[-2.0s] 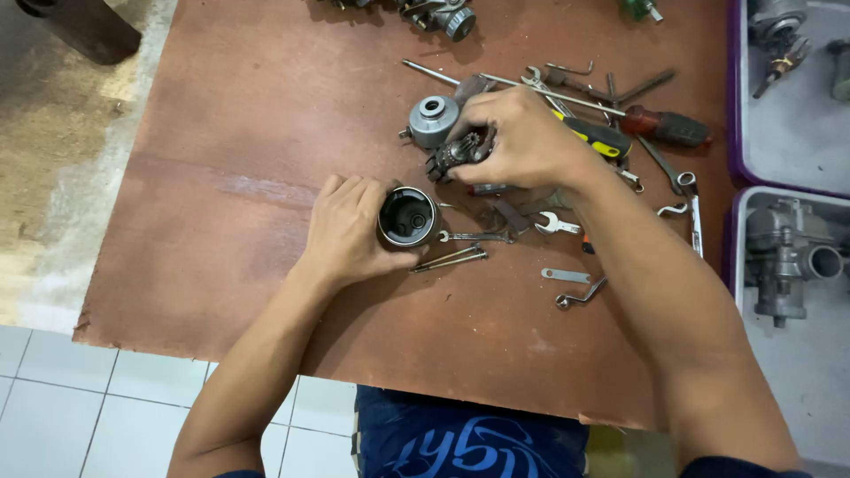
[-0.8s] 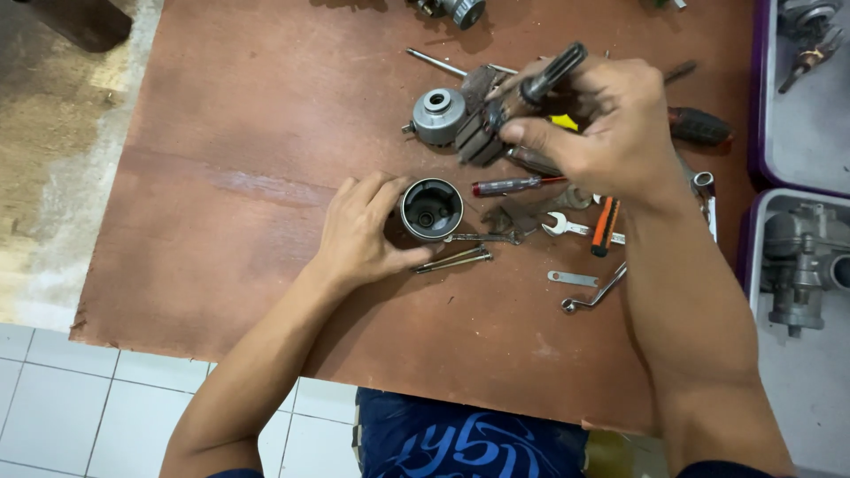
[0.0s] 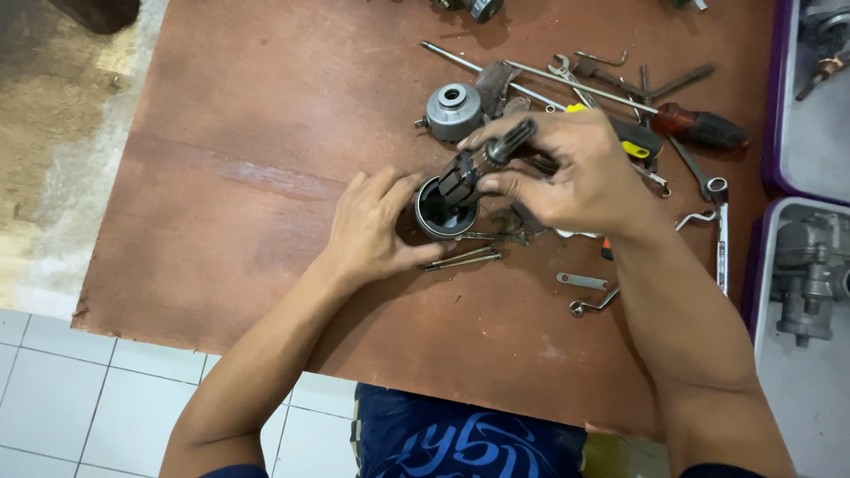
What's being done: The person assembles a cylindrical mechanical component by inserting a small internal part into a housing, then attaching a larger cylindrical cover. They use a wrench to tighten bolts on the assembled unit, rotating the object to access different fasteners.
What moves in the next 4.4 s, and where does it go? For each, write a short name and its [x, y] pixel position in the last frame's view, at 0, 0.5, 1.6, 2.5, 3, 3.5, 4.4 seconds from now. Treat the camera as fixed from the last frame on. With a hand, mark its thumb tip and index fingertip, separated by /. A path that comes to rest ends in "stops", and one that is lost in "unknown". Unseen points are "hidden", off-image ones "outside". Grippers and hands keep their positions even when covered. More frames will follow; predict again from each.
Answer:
motor armature with splined shaft: [478, 166] [458, 209] [461, 201] [459, 194] stops
left hand: [438, 247]/[427, 174] [442, 243]/[432, 170] [446, 243]/[434, 174] [452, 240]/[438, 171] [453, 242]/[437, 171] [451, 237]/[437, 172] [451, 236]/[441, 170]
right hand: [486, 185]/[476, 149] [489, 225]/[455, 189] [470, 212]/[452, 181] [460, 208]/[450, 171] [447, 209]/[461, 180] [448, 205]/[470, 177] [467, 198]/[462, 176]

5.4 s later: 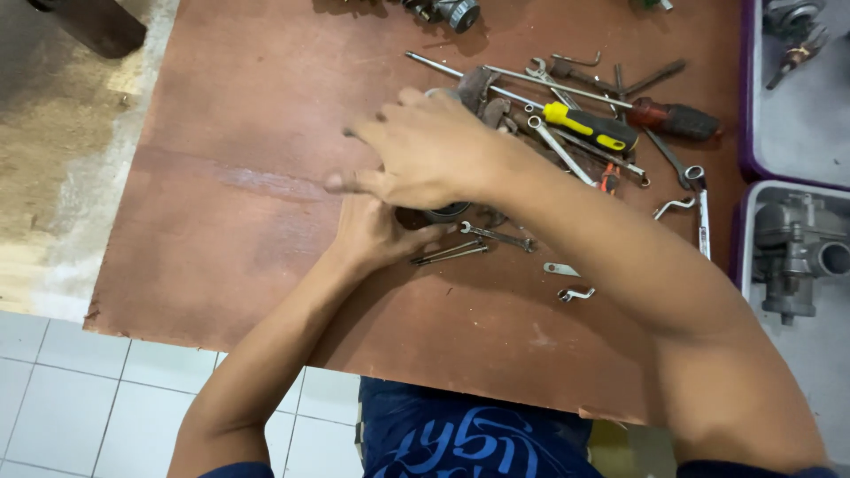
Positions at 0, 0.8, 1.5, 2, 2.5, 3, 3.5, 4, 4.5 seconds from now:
motor armature with splined shaft: hidden hidden [464, 205] [447, 196] [445, 198] [450, 194] stops
left hand: [439, 228]/[420, 194] [458, 232]/[424, 176] [441, 236]/[440, 175] [442, 241]/[438, 168] stops
right hand: [333, 182]/[358, 130] [350, 210]/[387, 176] [403, 137]/[417, 150] [458, 195]/[426, 178] [469, 193]/[442, 187] [468, 190]/[444, 168] [459, 191]/[459, 176] [445, 196]/[448, 177] [448, 184]/[456, 180]

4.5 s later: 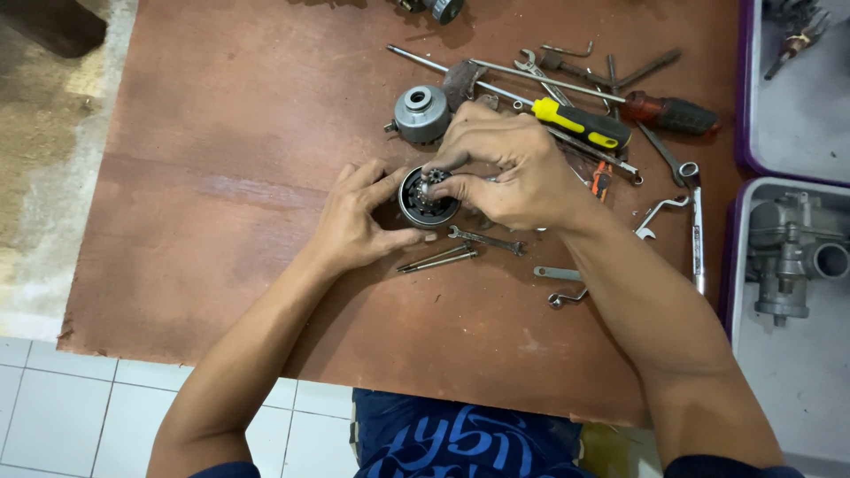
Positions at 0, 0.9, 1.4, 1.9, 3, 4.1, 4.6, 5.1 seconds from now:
silver motor end cover: [421, 113] [421, 113] [421, 113] [421, 113] [421, 113] [423, 114] [459, 89] [479, 123]
right hand: [427, 185]/[436, 181] [433, 186]/[421, 178] [425, 197]/[435, 173] [431, 189]/[427, 173] [429, 184]/[435, 174] [426, 139]/[418, 76] [489, 96]/[460, 55] [494, 147]/[480, 80]

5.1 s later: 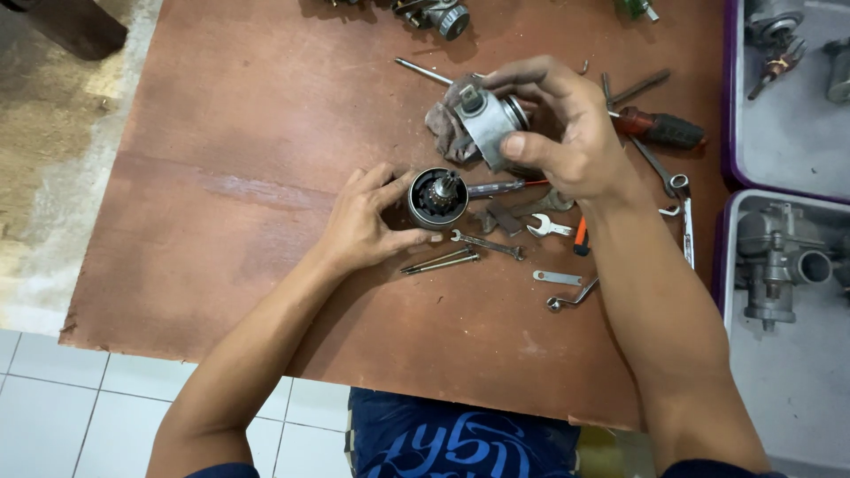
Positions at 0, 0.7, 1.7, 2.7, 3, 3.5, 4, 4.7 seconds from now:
silver motor end cover: [490, 127] [499, 124] [455, 172] [450, 181] [450, 181] [449, 188] [457, 191] [468, 185]
left hand: [436, 244]/[424, 171] [438, 242]/[426, 173] [435, 242]/[427, 173] [435, 237]/[426, 169] [437, 240]/[427, 172] [439, 240]/[428, 175] [441, 240]/[432, 178] [453, 237]/[439, 173]
right hand: [504, 151]/[492, 87] [521, 144]/[499, 81] [437, 214]/[440, 139] [428, 217]/[437, 152] [432, 221]/[441, 153] [469, 224]/[433, 169] [486, 223]/[455, 166] [505, 215]/[469, 156]

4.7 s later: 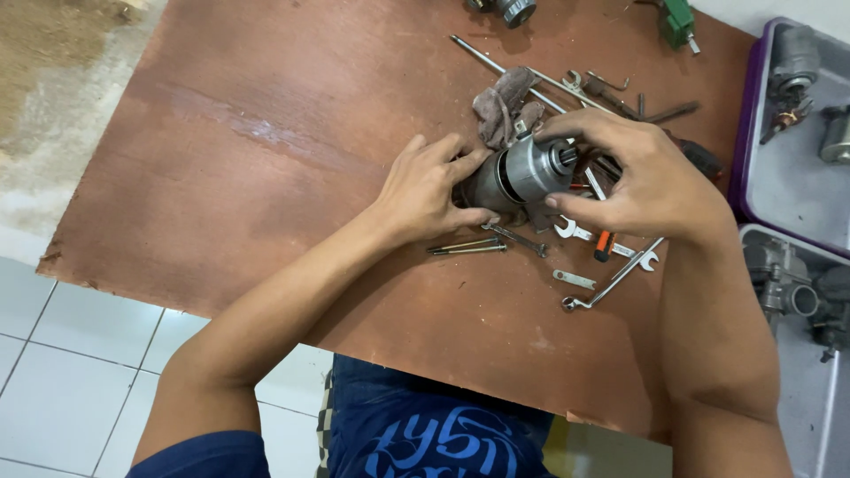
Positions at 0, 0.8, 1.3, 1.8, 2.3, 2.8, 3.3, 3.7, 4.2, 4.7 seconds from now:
motor armature with splined shaft: [566, 155] [571, 155] [587, 155] [599, 150] [590, 140] [541, 143] [531, 148] [533, 152] [539, 163] [542, 166]
silver motor end cover: [535, 166] [536, 166] [539, 169] [539, 171] [530, 168] [499, 165] [500, 160] [493, 163] [492, 168] [491, 171]
left hand: [487, 220]/[489, 152] [490, 219]/[488, 151] [495, 220]/[491, 153] [495, 219]/[495, 151] [485, 222]/[482, 156] [414, 98]/[455, 95] [461, 145]/[488, 153] [473, 167]/[490, 156] [473, 177]/[490, 159] [476, 186]/[497, 174]
right hand: [565, 203]/[547, 136] [566, 208]/[541, 148] [564, 209]/[548, 148] [565, 210]/[548, 154] [555, 207]/[534, 133] [528, 204]/[488, 126] [526, 202]/[491, 133] [517, 202]/[490, 136] [520, 207]/[494, 146] [543, 201]/[493, 149]

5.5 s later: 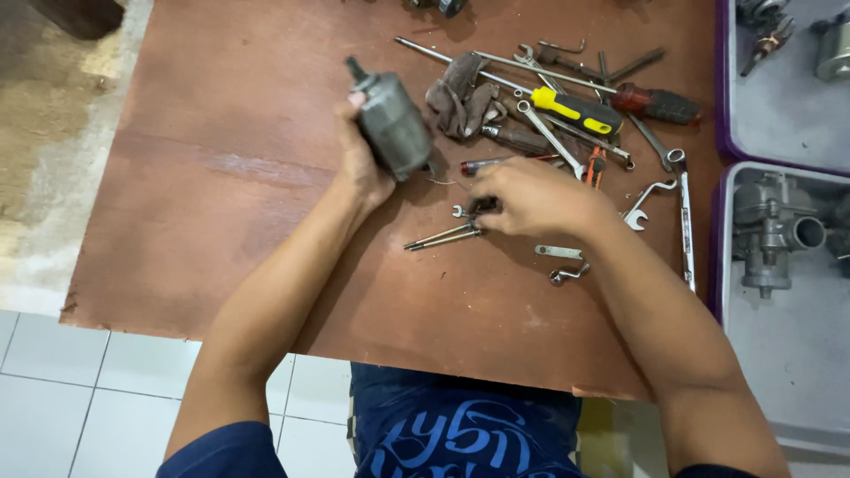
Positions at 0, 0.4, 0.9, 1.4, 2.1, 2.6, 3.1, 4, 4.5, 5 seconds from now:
cylindrical metal motor housing: [400, 139] [378, 122] [367, 118] [367, 117] [378, 120] stops
motor armature with splined shaft: [356, 69] [311, 70] [296, 84] [294, 85] [304, 83] [302, 87] stops
silver motor end cover: [380, 100] [342, 92] [329, 96] [329, 97] [340, 98] [338, 102] stops
long thin bolt: [440, 235] [439, 233] [434, 153] [424, 159] [406, 152] [401, 154] stops
left hand: [359, 80]/[411, 91] [311, 87]/[368, 85] [301, 96]/[353, 86] [300, 99]/[349, 86] [311, 98]/[359, 89] [313, 98]/[356, 98] [306, 95]/[351, 95] [304, 94]/[353, 91] [310, 95]/[357, 93] [309, 101]/[352, 98]
right hand: [481, 222]/[476, 206] [482, 223]/[480, 212] [474, 170]/[480, 167] [458, 179]/[461, 173] [414, 171]/[414, 146] [405, 157]/[402, 160] [405, 176]/[412, 151] [410, 159]/[404, 165] [412, 158]/[407, 169] [415, 155]/[411, 173]

